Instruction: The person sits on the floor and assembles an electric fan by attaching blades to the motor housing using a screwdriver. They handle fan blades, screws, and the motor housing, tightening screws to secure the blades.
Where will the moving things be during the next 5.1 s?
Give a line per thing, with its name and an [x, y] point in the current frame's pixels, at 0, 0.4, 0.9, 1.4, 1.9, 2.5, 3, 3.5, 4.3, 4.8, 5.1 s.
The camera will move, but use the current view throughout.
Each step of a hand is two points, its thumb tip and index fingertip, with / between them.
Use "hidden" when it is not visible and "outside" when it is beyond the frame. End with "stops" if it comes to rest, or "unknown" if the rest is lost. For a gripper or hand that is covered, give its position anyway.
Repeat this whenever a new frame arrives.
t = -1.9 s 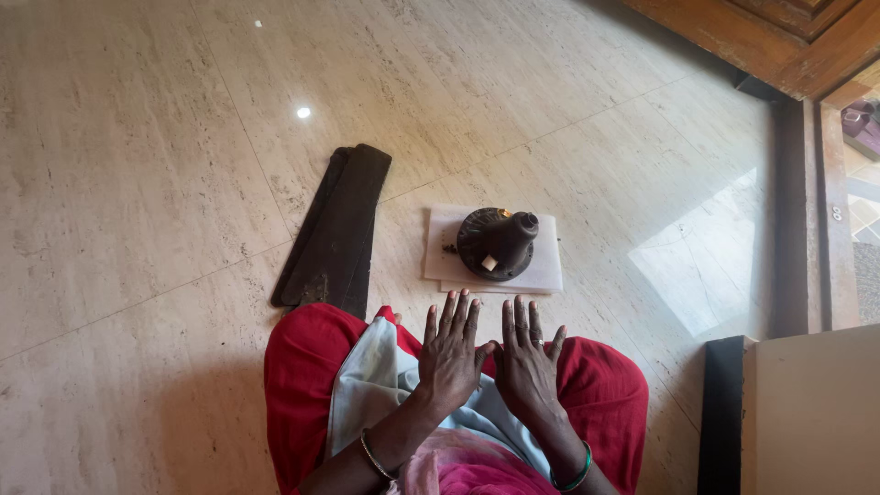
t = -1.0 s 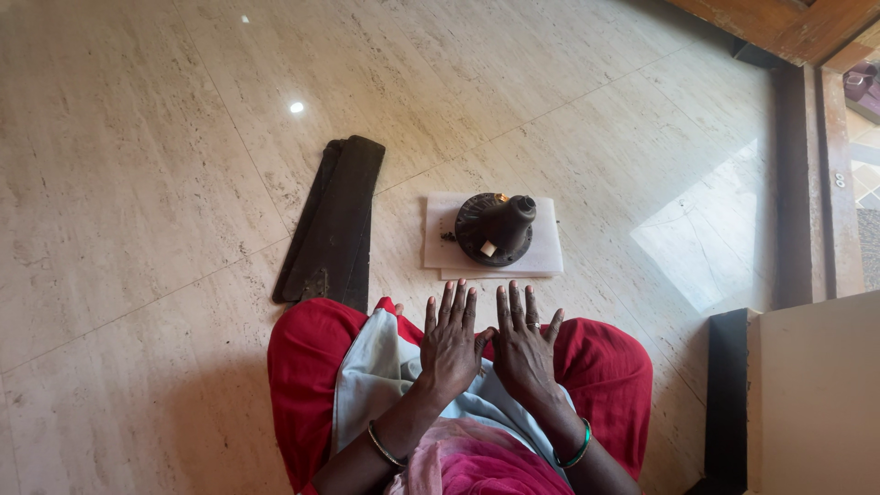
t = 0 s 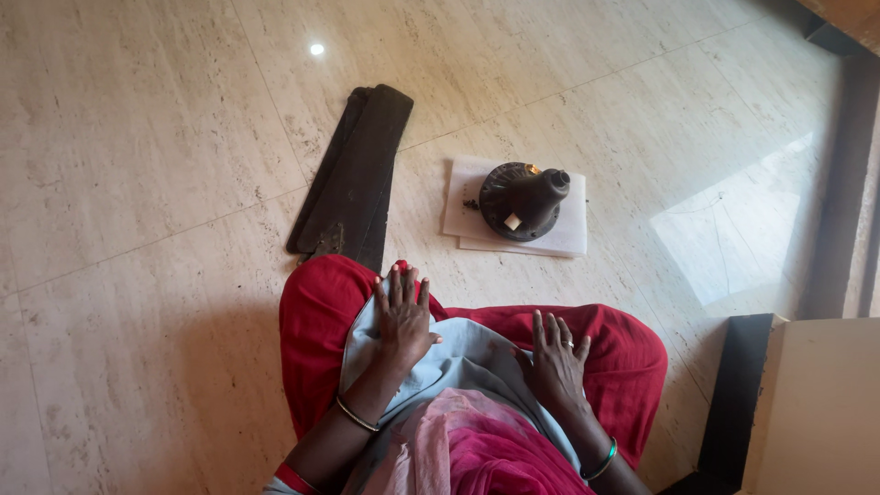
black cone-shaped fan canopy: [539, 195] [539, 195] [539, 195] [539, 195] [611, 224] [607, 272] stops
round black fan motor housing: [516, 202] [516, 202] [516, 202] [516, 202] [516, 202] [516, 202] [516, 202] [516, 202] [517, 197] [525, 202] [539, 200]
stack of dark fan blades: [355, 176] [355, 176] [355, 176] [355, 176] [355, 176] [355, 176] [354, 174] [373, 145] [376, 139] [380, 148] [367, 136]
left hand: [440, 339]/[422, 275] [411, 283]/[416, 283] [455, 318]/[456, 314] [479, 338]/[467, 329] [477, 342]/[465, 338] [310, 252]/[267, 248] [337, 260]/[330, 264] [342, 198]/[340, 201] [335, 201]/[337, 211] [336, 207]/[336, 226] [327, 202]/[319, 234]
right hand: [512, 351]/[539, 311] [549, 343]/[549, 342] [497, 309]/[499, 305] [553, 189]/[575, 169] [642, 215]/[651, 214] [555, 257]/[570, 243] [386, 255]/[388, 260] [499, 199]/[506, 181] [521, 198]/[539, 192] [530, 198]/[549, 200] [546, 197]/[566, 203]

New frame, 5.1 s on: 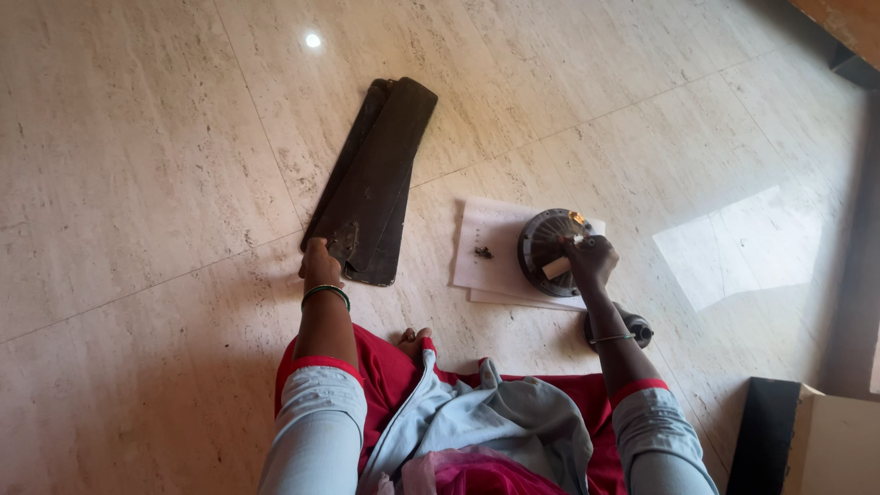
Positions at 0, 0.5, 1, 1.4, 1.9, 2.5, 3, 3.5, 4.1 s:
round black fan motor housing: [558, 252] [564, 269] [562, 259] stops
stack of dark fan blades: [371, 182] [386, 184] [387, 174] [375, 139] [344, 85] [339, 98] [382, 174] [384, 207] [392, 209]
dark fan blade with gold ornament: hidden hidden hidden hidden hidden hidden [411, 175] [410, 215] [418, 222]
left hand: [324, 242]/[315, 273] [339, 234]/[338, 252] [349, 216]/[339, 220] [326, 178]/[316, 175] [290, 137]/[276, 132] [298, 133]/[287, 121] [340, 241]/[345, 213] [359, 300]/[362, 273] [358, 337]/[352, 301]
right hand: [563, 242]/[584, 248] [558, 258]/[591, 241] [577, 310]/[600, 293] [578, 309]/[595, 295] [577, 306]/[593, 293] [581, 306]/[597, 294] [583, 313]/[597, 298] [573, 311]/[585, 297] [572, 308]/[584, 293]

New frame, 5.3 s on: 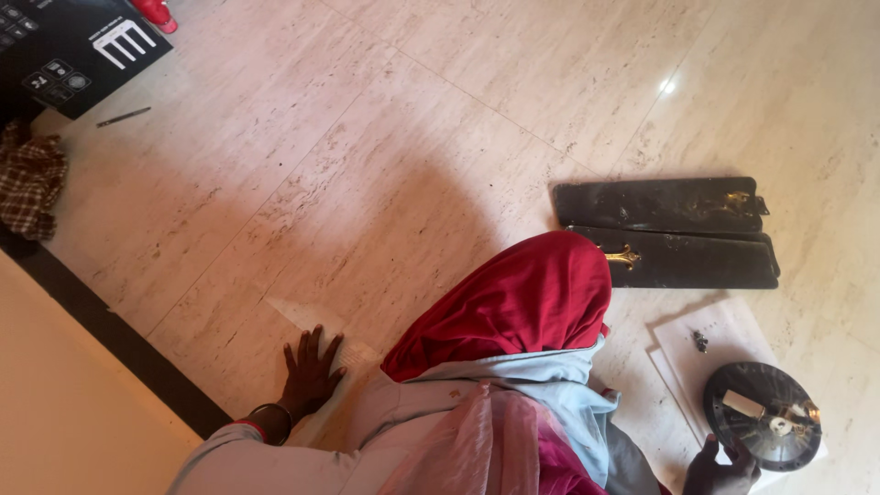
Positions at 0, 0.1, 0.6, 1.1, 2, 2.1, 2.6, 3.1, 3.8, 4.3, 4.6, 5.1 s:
round black fan motor housing: [762, 417] [762, 417] [762, 417] [762, 417] [771, 408] [774, 405] [771, 414] [740, 400] [723, 393] [723, 394] [724, 393] [734, 403]
dark fan blade with gold ornament: [681, 260] [681, 260] [681, 260] [681, 260] [681, 260] [681, 260] [681, 260] [681, 260] [687, 257] [671, 259] [676, 260] [688, 227]
white foam sheet: [707, 346] [707, 346] [707, 346] [707, 346] [707, 346] [707, 346] [737, 342] [742, 337] [778, 350] stops
small pile of dark screws: [700, 340] [700, 340] [700, 340] [700, 340] [700, 340] [700, 340] [700, 340] [689, 342] [678, 340] stops
left hand: [345, 367]/[339, 333] [360, 341]/[355, 315] [656, 200]/[660, 201] [648, 309]/[632, 308] [653, 355]/[648, 330] [656, 353]/[647, 331] [643, 344]/[648, 338] [622, 333]/[625, 330] [600, 278]/[598, 223] [591, 270]/[582, 224] [616, 250]/[603, 231] [620, 240]/[608, 242]
right hand: [712, 428]/[734, 432] [711, 435]/[732, 438] [743, 461]/[747, 463] [745, 429]/[733, 438] [771, 442]/[791, 448] [766, 439]/[789, 444] [785, 446]/[778, 441] [741, 433]/[739, 426] [689, 423]/[728, 439] [691, 424]/[708, 433] [690, 423]/[705, 429] [691, 426]/[726, 442]

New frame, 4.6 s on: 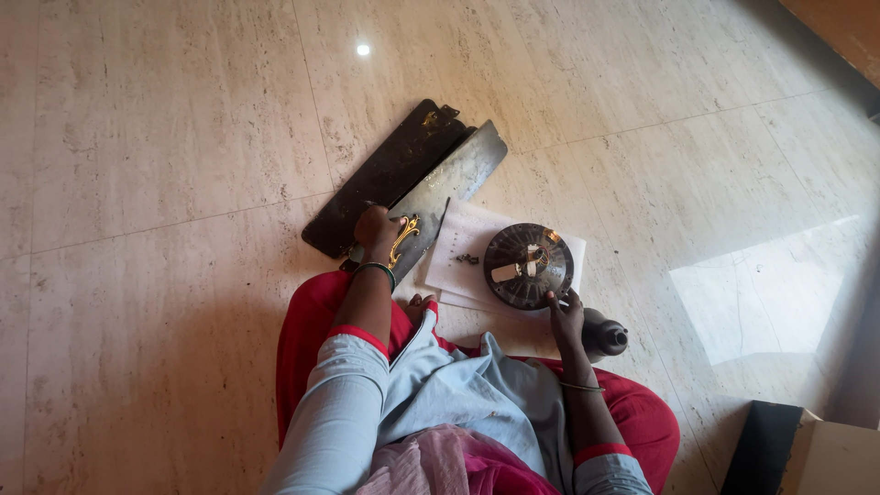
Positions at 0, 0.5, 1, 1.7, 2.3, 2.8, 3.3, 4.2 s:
dark fan blade with gold ornament: [432, 199] [418, 169] [415, 190] [413, 182] [497, 171] [570, 74] [554, 97] [578, 83]
yellow screwdriver: hidden hidden hidden hidden [513, 74] [513, 74] [520, 81] [532, 96]
left hand: [403, 218]/[384, 211] [400, 208]/[396, 215] [396, 228]/[396, 237] [397, 222]/[400, 227] [486, 240]/[483, 224] [470, 235]/[470, 234] stops
right hand: [548, 290]/[561, 283] [552, 291]/[578, 279] [577, 289]/[595, 274] [571, 287]/[589, 273] [524, 273]/[534, 257] [600, 116]/[596, 104] [594, 117]/[594, 118] [625, 76]/[626, 93]

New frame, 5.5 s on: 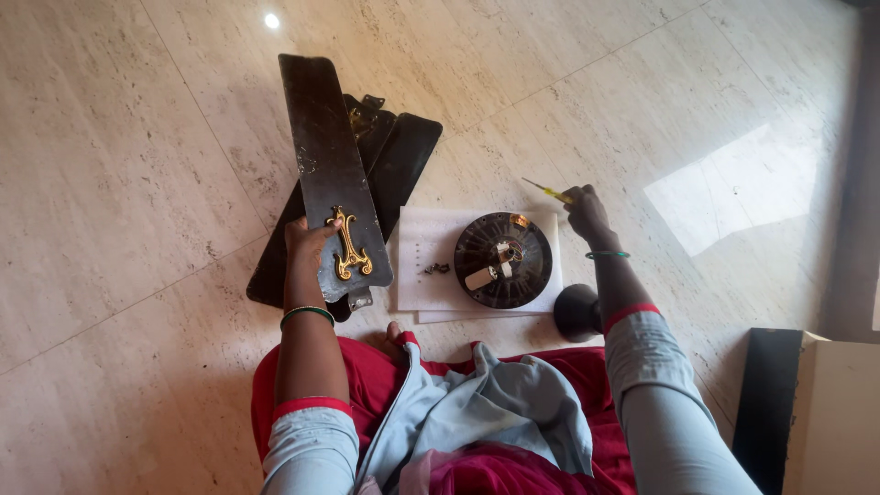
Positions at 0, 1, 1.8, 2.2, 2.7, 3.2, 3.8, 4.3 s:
dark fan blade with gold ornament: [334, 175] [330, 196] [336, 217] stops
yellow screwdriver: [553, 193] [596, 265] [573, 333] [539, 344] [566, 387] [634, 344] [633, 342] [571, 327]
left hand: [341, 223]/[330, 218] [324, 237]/[291, 235] [485, 342]/[491, 344] [526, 364]/[498, 367] [503, 368]/[486, 366] [506, 372]/[485, 376] [505, 374]/[488, 376] [493, 332]/[495, 315]
right hand: [569, 205]/[565, 194] [603, 282]/[608, 266] [602, 320]/[584, 310] [570, 318]/[551, 299] [555, 374]/[571, 349] [645, 321]/[639, 302] [647, 323]/[635, 285] [568, 319]/[590, 291]

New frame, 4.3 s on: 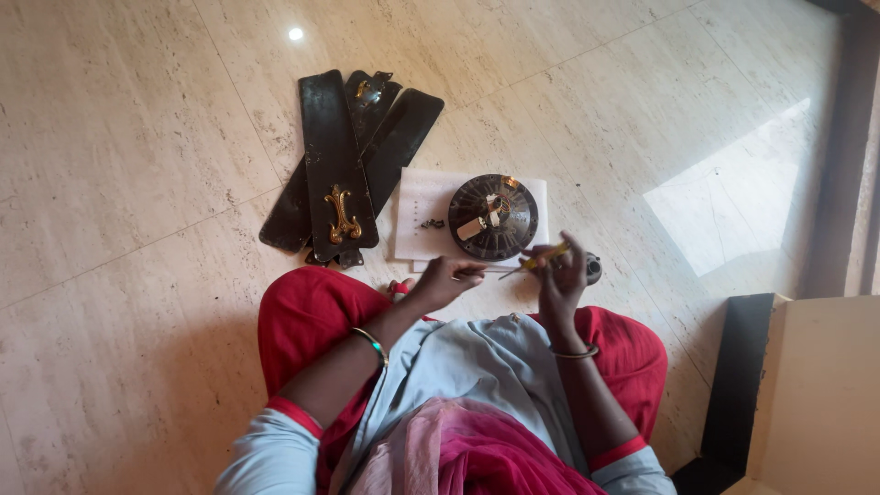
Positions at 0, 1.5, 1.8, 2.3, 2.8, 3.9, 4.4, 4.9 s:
yellow screwdriver: [539, 258] [546, 239] [542, 238] [537, 242] [533, 248] stops
left hand: [478, 282]/[481, 269] [458, 230]/[459, 226] [459, 228]/[461, 227] [459, 227]/[458, 225] [458, 224]/[449, 205] [436, 236]/[431, 197] [436, 229]/[439, 210] [427, 227]/[429, 226]
right hand: [540, 258]/[560, 234] [534, 238]/[534, 237] [529, 240]/[526, 239] [524, 241]/[523, 240] [517, 252]/[518, 252] [518, 246]/[525, 241] [518, 244]/[516, 248] [518, 248]/[514, 251]

